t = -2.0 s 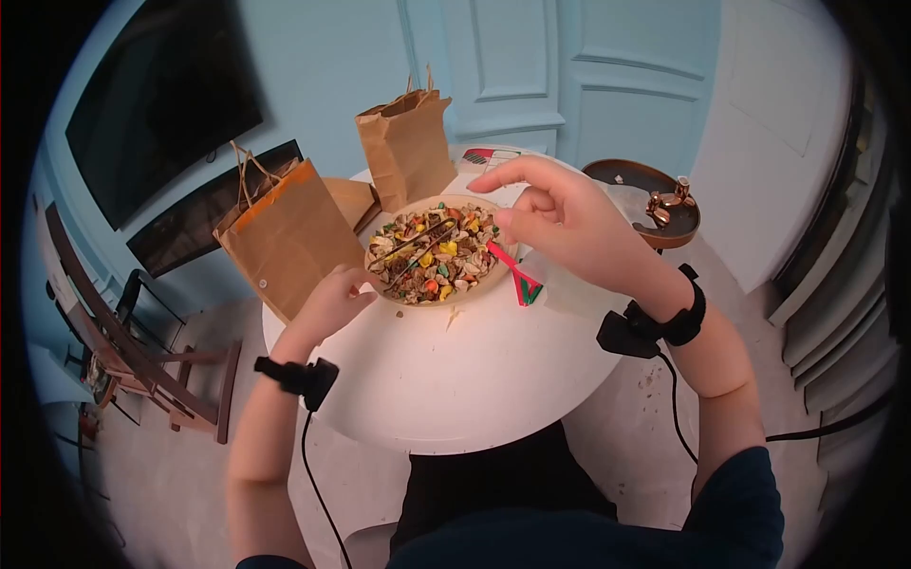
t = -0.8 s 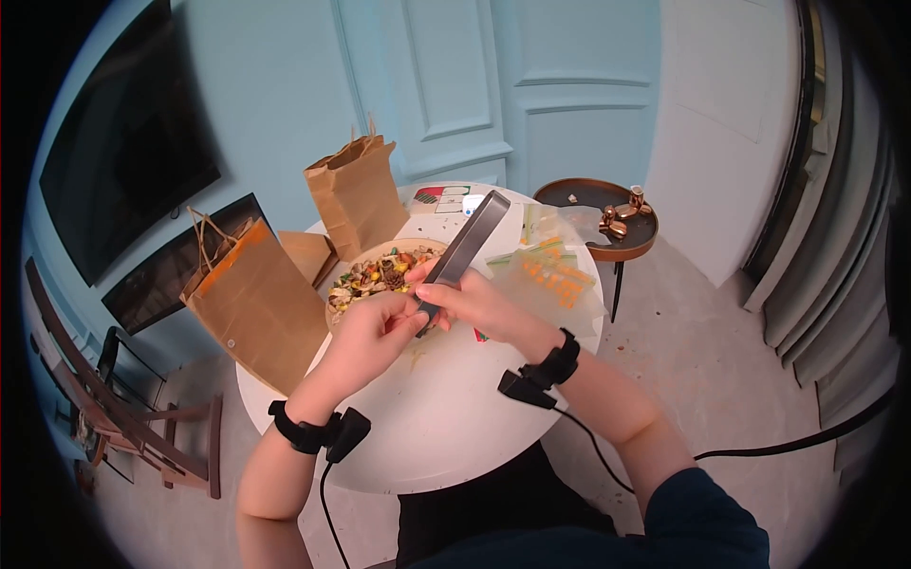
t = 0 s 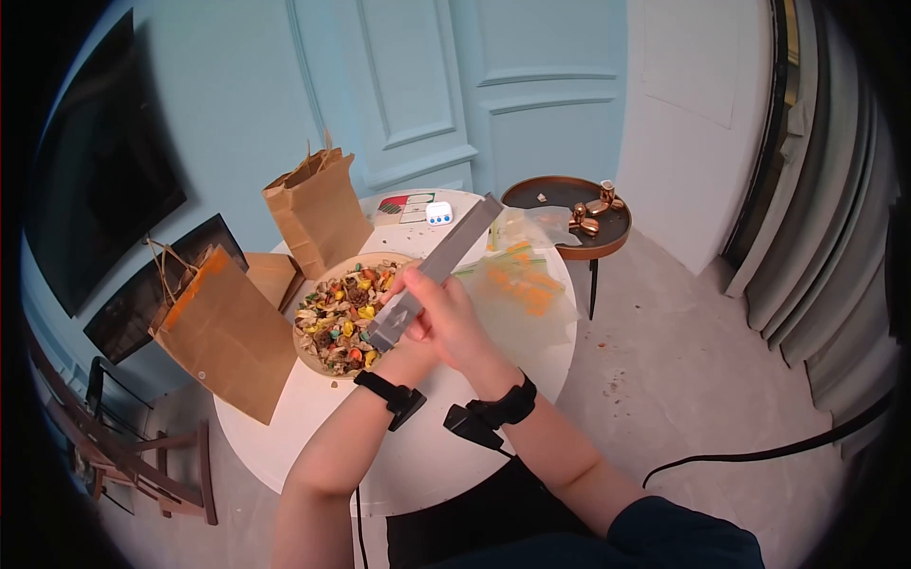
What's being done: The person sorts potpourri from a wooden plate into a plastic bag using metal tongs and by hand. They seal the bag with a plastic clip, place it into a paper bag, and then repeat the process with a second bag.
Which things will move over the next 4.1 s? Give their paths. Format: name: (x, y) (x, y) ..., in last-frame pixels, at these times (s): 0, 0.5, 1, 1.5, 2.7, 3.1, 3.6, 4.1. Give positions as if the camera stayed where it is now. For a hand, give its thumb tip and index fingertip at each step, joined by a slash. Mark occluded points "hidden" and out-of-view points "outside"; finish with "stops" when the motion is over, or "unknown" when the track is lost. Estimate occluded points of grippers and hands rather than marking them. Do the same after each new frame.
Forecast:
metal tongs: (438, 267) (556, 292) (492, 468) outside (388, 339) (479, 293) (476, 330) (476, 330)
clear zip bag with orange print: (505, 296) (382, 338) (338, 398) (344, 457) (316, 451) (274, 463) (269, 472) (257, 477)
red plastic sealing clip: (439, 341) (439, 341) (439, 341) (439, 341) (439, 341) (439, 341) (429, 342) (453, 296)
left hand: (462, 313)/(458, 293) (317, 336)/(322, 337) (290, 384)/(297, 386) (297, 427)/(306, 429) (304, 449)/(292, 444) (264, 451)/(251, 456) (280, 475)/(272, 471) (275, 486)/(266, 482)
right hand: (412, 267)/(394, 289) (558, 252)/(538, 284) (475, 339)/(469, 370) (448, 391)/(435, 414) (437, 297)/(446, 317) (490, 300)/(511, 304) (438, 319)/(449, 300) (475, 288)/(483, 281)

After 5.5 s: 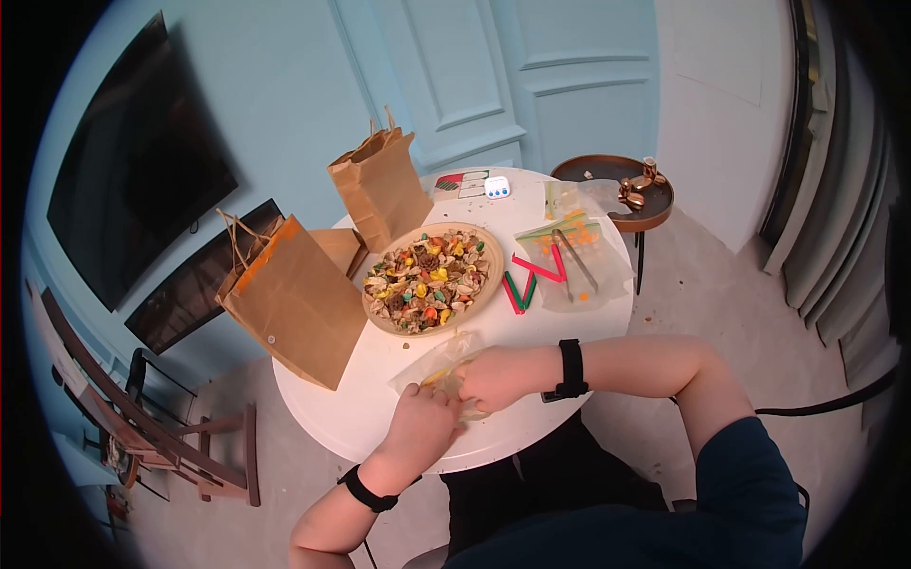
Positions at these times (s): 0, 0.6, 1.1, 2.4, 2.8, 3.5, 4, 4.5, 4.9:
metal tongs: (572, 265) (572, 265) (572, 265) hidden (560, 252) (559, 179) (497, 214) (467, 234) (469, 233)
clear zip bag with orange print: (444, 373) (466, 398) (467, 389) (465, 366) stops
left hand: (460, 428)/(452, 412) (452, 422)/(461, 393) (443, 424)/(449, 414) (432, 365)/(435, 351) (430, 348)/(438, 345) (433, 347)/(441, 352) (433, 341)/(432, 350) stops
right hand: (479, 406)/(477, 399) (478, 417)/(490, 413) (482, 403)/(448, 384) (533, 255)/(533, 248) (565, 286)/(589, 276) (559, 191)/(552, 200) (477, 235)/(480, 230) (461, 268)/(468, 256) (461, 265)/(468, 253)

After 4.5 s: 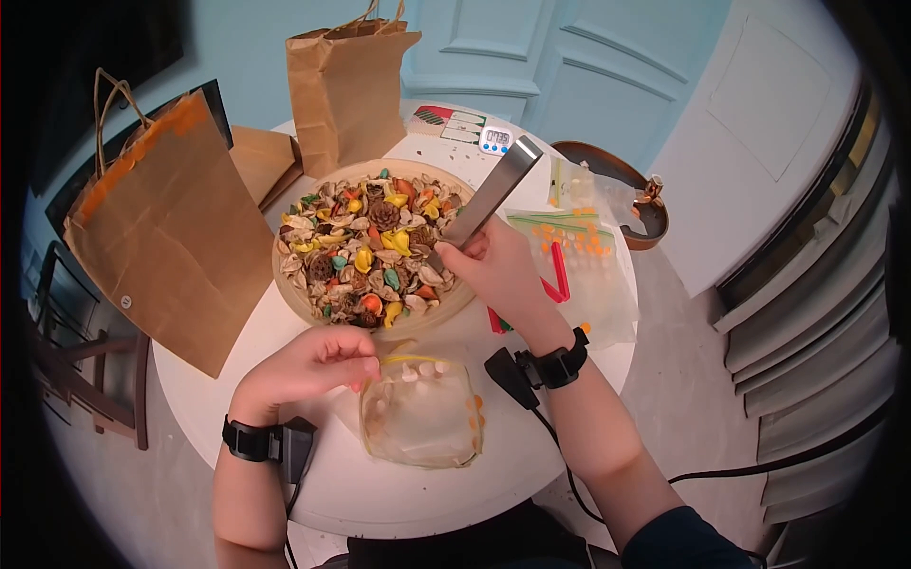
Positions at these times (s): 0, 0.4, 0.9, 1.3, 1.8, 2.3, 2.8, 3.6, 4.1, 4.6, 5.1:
metal tongs: (484, 203) (486, 203) (502, 208) (431, 291) (458, 229) (467, 225) (460, 248) (464, 217) (447, 295) (479, 218) (469, 219)
beige dried petal: hidden hidden (435, 256) (429, 421) stops
orange dried petal: hidden hidden hidden hidden hidden hidden hidden hidden (435, 413) (426, 431) (426, 431)
right hand: (443, 248)/(456, 230) (444, 244)/(457, 226) (461, 229)/(461, 217) (436, 347)/(413, 317) (428, 268)/(429, 242) (435, 264)/(437, 247) (425, 301)/(416, 274) (436, 269)/(444, 248) (443, 339)/(418, 315) (441, 249)/(445, 227) (434, 260)/(440, 240)

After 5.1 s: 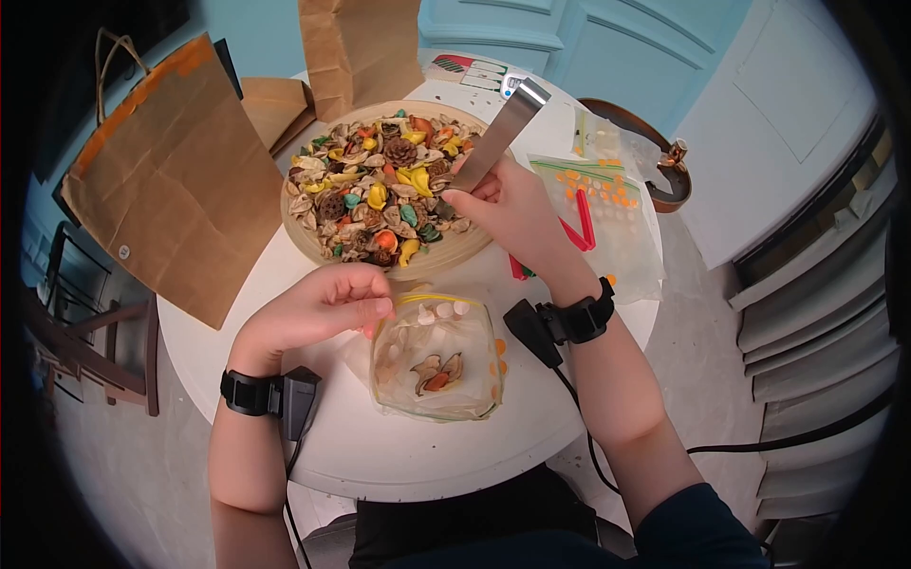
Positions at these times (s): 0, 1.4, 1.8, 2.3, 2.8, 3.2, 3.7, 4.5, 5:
metal tongs: (494, 144) (490, 153) (470, 157) (477, 155) (480, 149) (480, 159) (466, 187) (484, 150) (481, 151)
right hand: (453, 195)/(460, 176) (440, 202)/(443, 173) (421, 227)/(420, 202) (427, 213)/(427, 195) (429, 210)/(426, 192) (432, 211)/(425, 197) (435, 263)/(419, 243) (443, 202)/(449, 179) (438, 211)/(443, 191)

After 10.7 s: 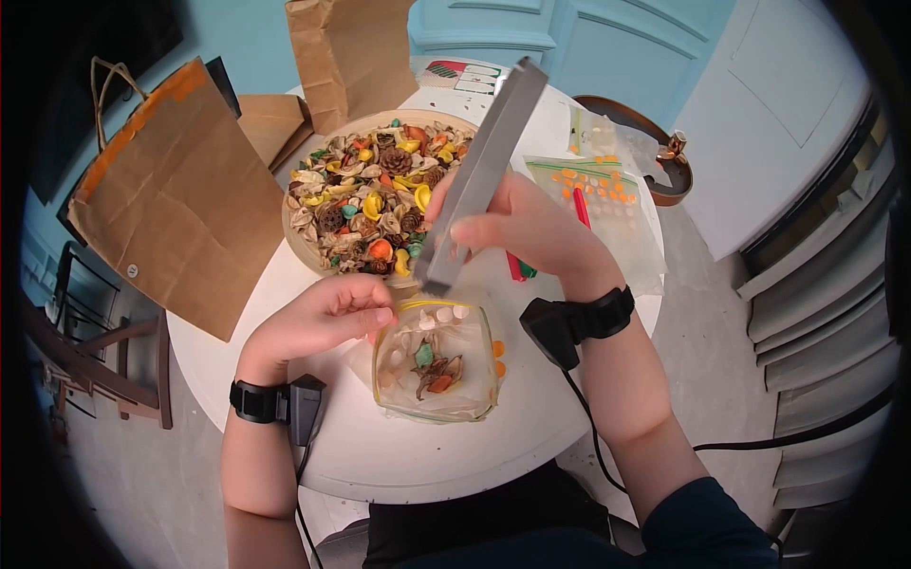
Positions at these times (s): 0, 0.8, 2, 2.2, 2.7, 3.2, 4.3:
metal tongs: (481, 175) (466, 175) (463, 167) (454, 173) (482, 156) (471, 163) (501, 149)
right hand: (449, 241)/(431, 224) (421, 226)/(428, 205) (419, 223)/(421, 199) (411, 233)/(418, 203) (430, 205)/(438, 182) (425, 214)/(429, 194) (452, 186)/(460, 167)

